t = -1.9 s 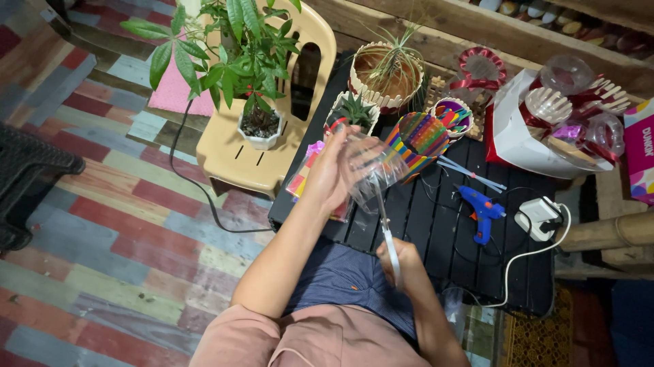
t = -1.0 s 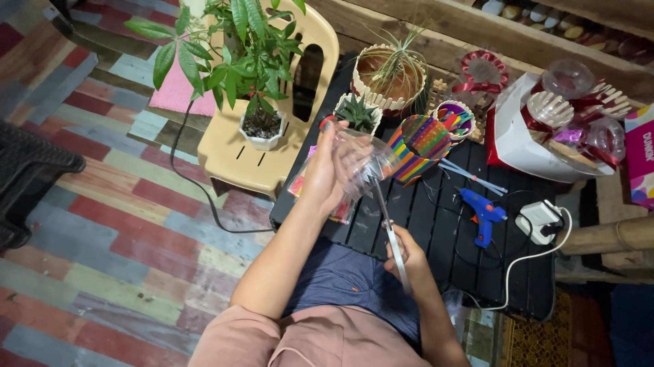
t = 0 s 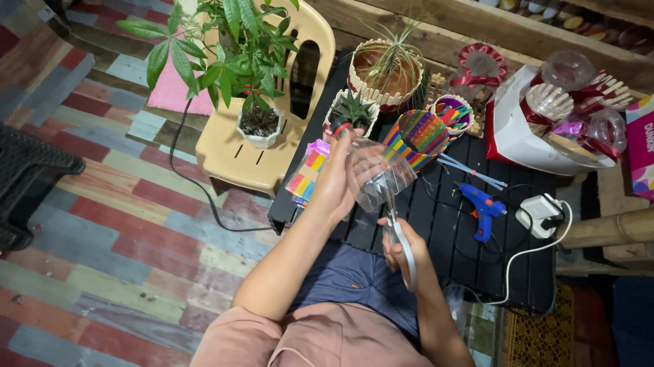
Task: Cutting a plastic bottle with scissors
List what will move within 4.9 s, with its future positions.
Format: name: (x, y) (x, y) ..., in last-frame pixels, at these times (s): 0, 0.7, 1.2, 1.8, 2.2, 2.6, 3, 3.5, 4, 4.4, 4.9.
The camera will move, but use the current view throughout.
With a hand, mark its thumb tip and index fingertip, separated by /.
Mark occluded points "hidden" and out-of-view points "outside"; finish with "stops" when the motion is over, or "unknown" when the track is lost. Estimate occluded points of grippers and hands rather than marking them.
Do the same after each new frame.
right hand: (396, 244)/(378, 223) (394, 240)/(377, 229) (391, 238)/(377, 231) (387, 237)/(378, 231) (386, 239)/(382, 230) (384, 239)/(381, 230) (384, 240)/(381, 232) (385, 242)/(383, 231) (381, 238)/(379, 230) stops

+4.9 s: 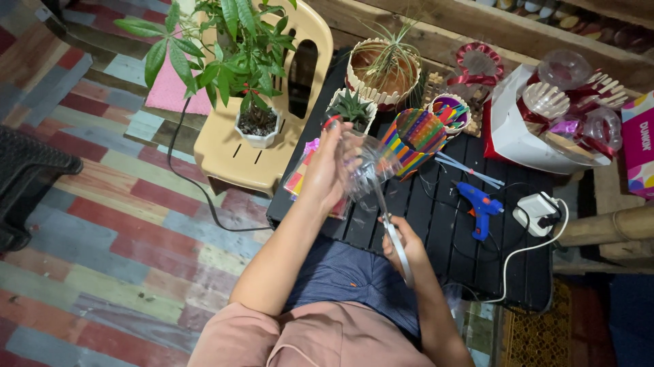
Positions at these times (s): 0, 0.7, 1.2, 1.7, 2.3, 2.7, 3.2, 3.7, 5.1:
left hand: (336, 124)/(352, 125) (337, 128)/(350, 128) (342, 131)/(358, 130) (344, 131)/(361, 129) (348, 131)/(365, 130) (351, 131)/(368, 131) (350, 131)/(365, 130) (339, 122)/(349, 122) (353, 129)/(363, 128)
right hand: (376, 239)/(381, 219) (389, 239)/(375, 221) (389, 230)/(375, 222) (388, 228)/(375, 224) (386, 228)/(377, 228) (385, 230)/(379, 231) (384, 230)/(379, 231) (392, 244)/(377, 221) (388, 226)/(379, 226)

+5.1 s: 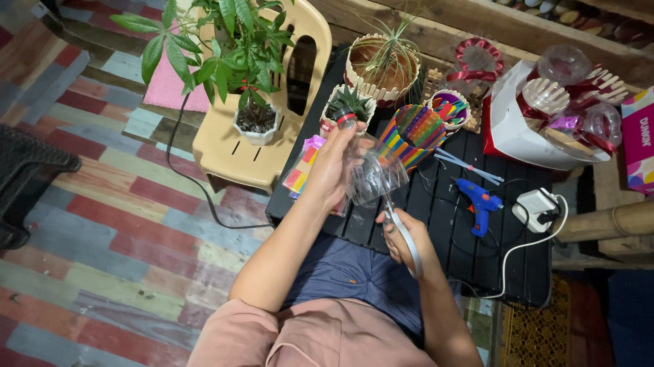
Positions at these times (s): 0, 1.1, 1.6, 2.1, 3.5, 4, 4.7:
clear plastic bottle top with red neck ring: (370, 165) (356, 153) (365, 162) stops
left hand: (351, 126)/(362, 124) (331, 114)/(345, 122) (340, 123)/(352, 129) (342, 124)/(354, 129) (345, 125)/(358, 129) stops
right hand: (387, 223)/(377, 222) (389, 244)/(375, 220) (394, 230)/(375, 213) (395, 227)/(376, 213) (389, 222)/(378, 218) (386, 222)/(379, 221) (383, 225)/(374, 222)

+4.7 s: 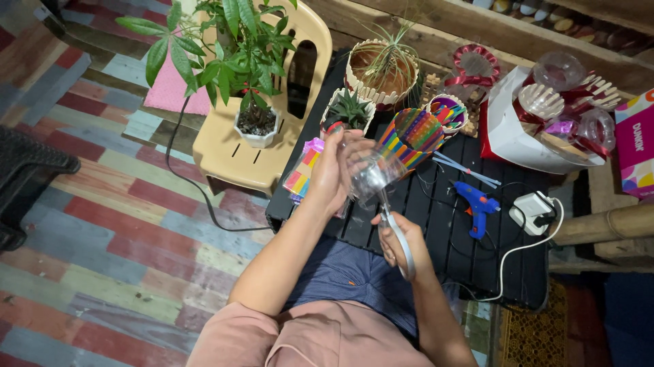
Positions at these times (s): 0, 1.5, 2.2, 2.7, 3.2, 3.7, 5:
clear plastic bottle top with red neck ring: (368, 167) (371, 166) (369, 164) (367, 163) (357, 155) (365, 159) (371, 164)
left hand: (340, 128)/(360, 132) (342, 125)/(363, 130) (342, 125)/(362, 130) (339, 127)/(359, 133) (322, 120)/(345, 126) (337, 127)/(354, 132) (347, 126)/(365, 132)

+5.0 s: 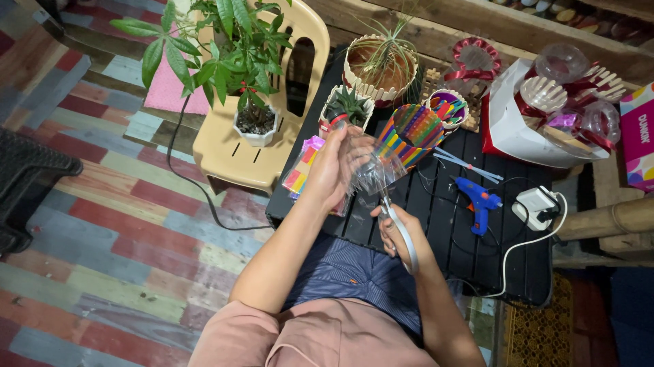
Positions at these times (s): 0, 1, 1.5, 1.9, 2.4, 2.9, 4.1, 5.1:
clear plastic bottle top with red neck ring: (369, 162) (364, 158) (356, 155) (362, 158) stops
left hand: (344, 124)/(363, 130) (339, 123)/(356, 131) (329, 122)/(342, 131) (336, 124)/(344, 131) (338, 127)/(348, 135) stops

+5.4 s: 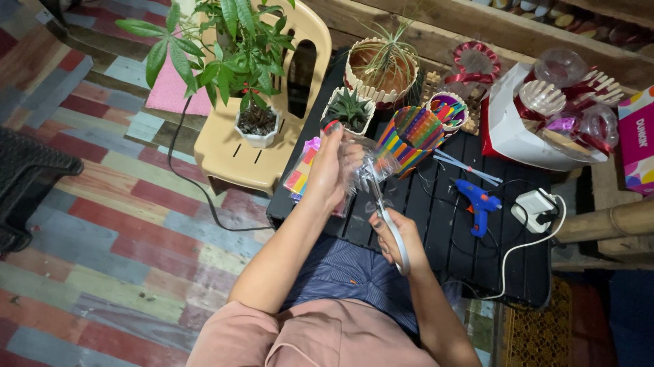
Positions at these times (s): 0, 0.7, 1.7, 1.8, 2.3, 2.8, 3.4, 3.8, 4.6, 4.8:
right hand: (376, 220)/(370, 224) (375, 222)/(369, 222) (391, 229)/(371, 217) (390, 226)/(371, 216) (389, 222)/(371, 215) (389, 225)/(372, 217) (389, 223)/(372, 216) (385, 222)/(375, 220) (381, 223)/(375, 225) (378, 223)/(374, 225)

